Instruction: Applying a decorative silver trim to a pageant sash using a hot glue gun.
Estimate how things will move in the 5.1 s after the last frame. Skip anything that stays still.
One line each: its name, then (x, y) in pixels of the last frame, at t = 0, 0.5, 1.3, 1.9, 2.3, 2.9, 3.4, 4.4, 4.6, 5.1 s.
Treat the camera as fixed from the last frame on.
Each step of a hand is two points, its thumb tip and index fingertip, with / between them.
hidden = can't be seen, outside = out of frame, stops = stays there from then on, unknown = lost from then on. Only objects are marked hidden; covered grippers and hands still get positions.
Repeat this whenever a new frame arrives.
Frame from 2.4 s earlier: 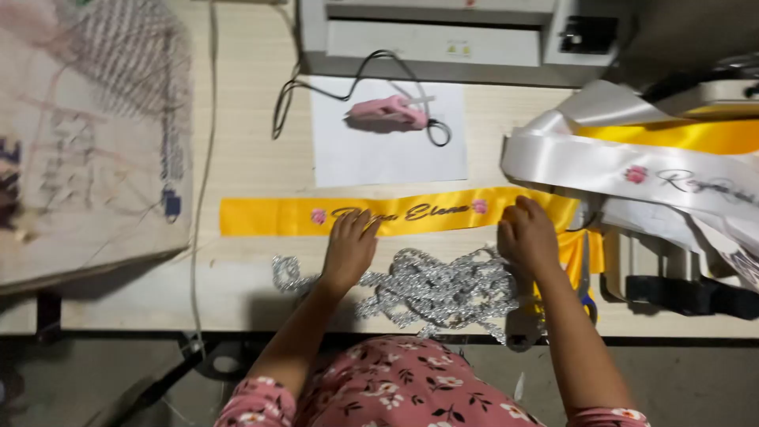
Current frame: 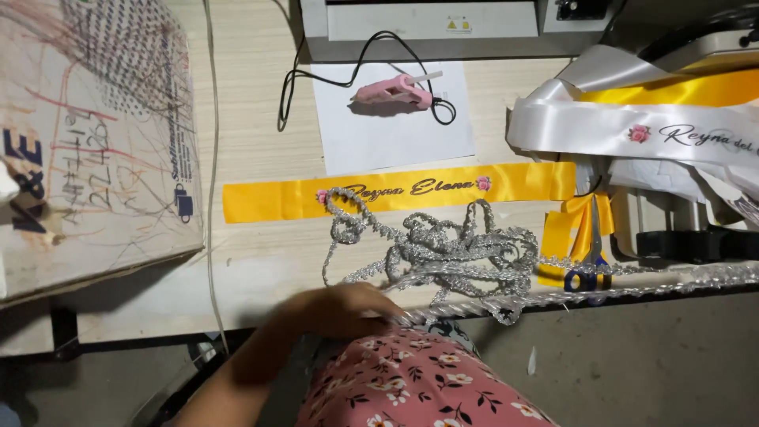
silver decorative trim: (451, 255) (458, 252) (457, 255) (505, 242) (507, 246) (520, 235) (531, 227) (513, 231) (530, 242) (556, 232)
yellow lettered pageant sash: (409, 190) (409, 190) (409, 190) (409, 190) (409, 190) (409, 190) (409, 190) (409, 190) (409, 190) (429, 187)
left hand: (384, 336)/(400, 321) (336, 205)/(333, 197) (347, 264)/(348, 252) (256, 263)/(264, 253) (244, 258)/(249, 250) (330, 242)/(330, 230) (279, 215)/(276, 213) (288, 228)/(286, 222) (294, 227)/(291, 223) (287, 226)/(283, 224)
right hand: (712, 276)/(707, 254) (582, 248)/(580, 223) (666, 212)/(659, 200) unknown

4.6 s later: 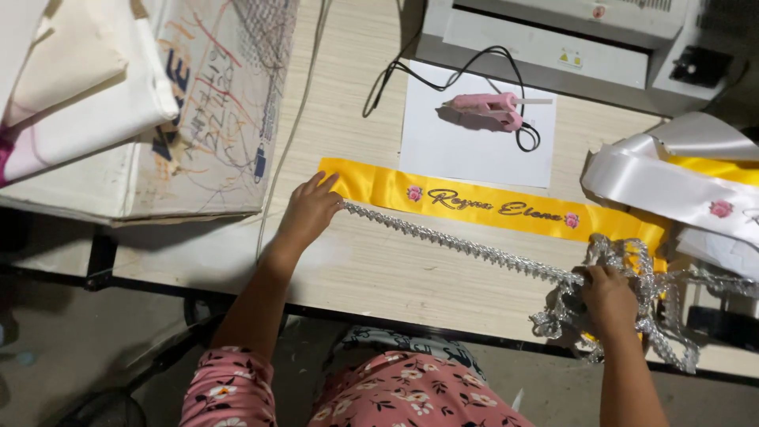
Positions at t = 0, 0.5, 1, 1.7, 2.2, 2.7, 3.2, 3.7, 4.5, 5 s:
silver decorative trim: (567, 282) (599, 280) (602, 278) (636, 267) (570, 273) (580, 277) (582, 281) (571, 281) (561, 269) (561, 263)
pink hot glue gun: (486, 107) (486, 107) (486, 107) (493, 99) (493, 81) (517, 96) (541, 100) (523, 99) (489, 81) (490, 74)
left hand: (340, 207)/(338, 202) (332, 205)/(329, 201) (335, 210)/(330, 207) (359, 213)/(355, 208) (430, 187)/(426, 178) (431, 188)/(427, 177) (430, 186)/(424, 177) (430, 182)/(425, 172) (429, 179)/(423, 168) (428, 177)/(422, 166)
right hand: (583, 283)/(587, 266) (535, 213)/(546, 203) (525, 202)/(544, 186) (500, 126)/(516, 104) (504, 112)/(505, 100) (526, 127)/(527, 115) (544, 128)/(546, 119) (520, 120)/(512, 117) (489, 106)/(487, 108) (489, 104)/(489, 107)

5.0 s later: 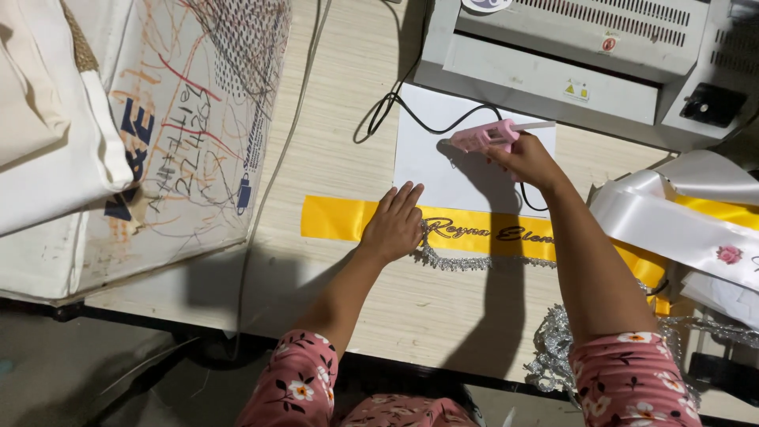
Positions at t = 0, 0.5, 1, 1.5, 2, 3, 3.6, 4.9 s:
silver decorative trim: (554, 336) (560, 336) (559, 340) (557, 340) (555, 349) (561, 350) (582, 338) (585, 345)
pink hot glue gun: (487, 136) (472, 136) (495, 137) (477, 147) (480, 154) (485, 157) (518, 152) (511, 163)
left hand: (418, 225)/(413, 212) (418, 225)/(412, 213) (419, 226)/(414, 214) (417, 224)/(411, 213) (426, 191)/(424, 184) stops
right hand: (488, 151)/(488, 151) (474, 155)/(495, 145) (491, 157)/(495, 145) (478, 167)/(497, 159) (483, 170)/(489, 156) (483, 172)/(492, 156) (513, 170)/(523, 162) (511, 181)/(515, 168)

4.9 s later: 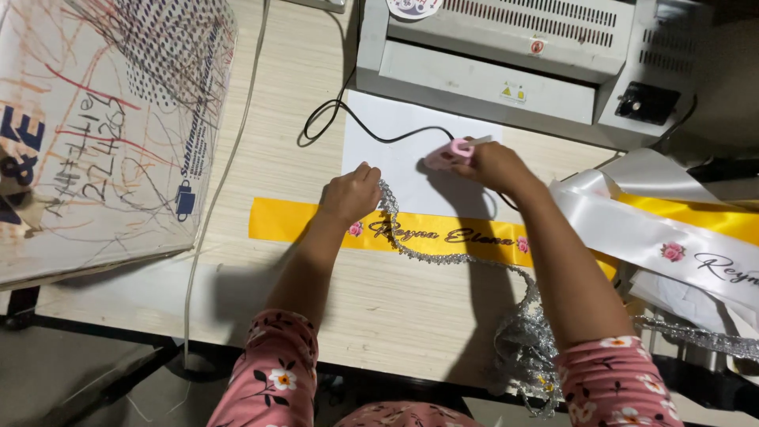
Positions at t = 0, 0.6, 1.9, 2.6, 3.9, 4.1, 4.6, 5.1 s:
silver decorative trim: (530, 332) (522, 327) (509, 323) (469, 341) (521, 334) (528, 337) (453, 327) (474, 324)
pink hot glue gun: (452, 154) (471, 148) (386, 177) (536, 140) (537, 198) (542, 186) (425, 151) (305, 204)
yellow lettered pageant sash: (441, 235) (441, 235) (428, 236) (415, 240) (446, 234) (444, 220) (420, 222) (420, 222)
left hand: (375, 183)/(371, 177) (372, 180)/(367, 175) (297, 238)/(292, 229) (304, 227)/(297, 224) (310, 229)/(310, 223) (307, 225)/(310, 218) (270, 262)/(268, 257) (254, 260)/(253, 254)
right hand: (455, 172)/(460, 159) (472, 173)/(485, 169) (383, 186)/(380, 189) (535, 155)/(521, 136) (531, 210)/(532, 206) (544, 195)/(543, 190) (420, 172)/(421, 162) (306, 213)/(311, 212)

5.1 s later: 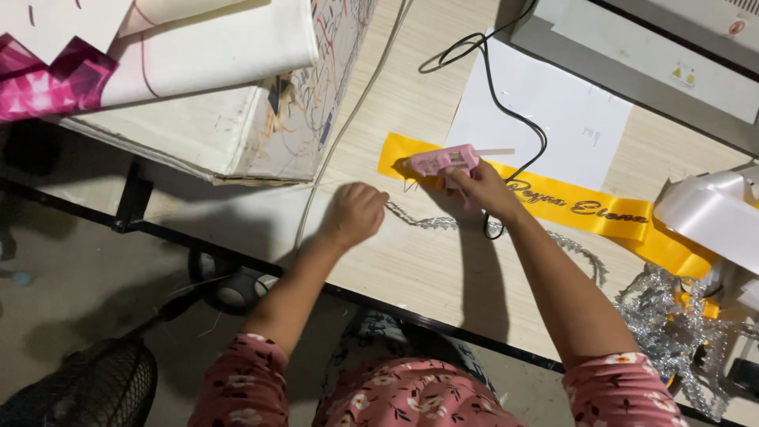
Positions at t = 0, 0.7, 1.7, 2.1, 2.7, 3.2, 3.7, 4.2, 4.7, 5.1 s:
pink hot glue gun: (445, 161) (470, 153) (433, 159) (428, 158) (427, 157) (423, 157) (424, 157) (426, 159) (434, 162) (443, 163)
yellow lettered pageant sash: (566, 203) (581, 204) (575, 200) stops
left hand: (381, 208)/(383, 202) (395, 158)/(403, 148) (395, 160)/(398, 154) stops
right hand: (449, 170)/(444, 171) (475, 160)/(471, 162) (435, 170)/(439, 171) (429, 168)/(435, 169) (426, 169)/(435, 171) (424, 168)/(433, 171) (424, 169)/(433, 174) (428, 169)/(432, 170) (436, 171)/(442, 175) (445, 174)/(453, 184)

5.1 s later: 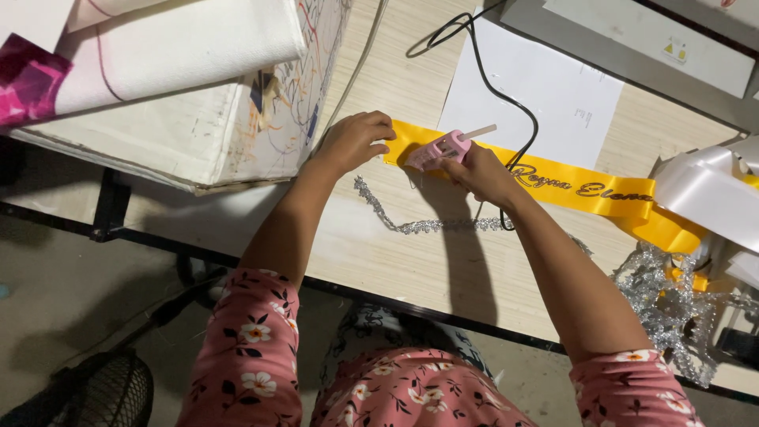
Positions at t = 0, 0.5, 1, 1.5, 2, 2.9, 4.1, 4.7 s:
pink hot glue gun: (440, 151) (454, 154) (464, 159) (475, 160) (482, 163) (492, 165) (679, 118) (566, 124)
right hand: (443, 162)/(450, 171) (457, 166)/(462, 173) (467, 170)/(471, 177) (476, 172)/(483, 183) (484, 175)/(489, 186) (492, 176)/(498, 185) (660, 139)/(667, 120) (569, 143)/(572, 116)

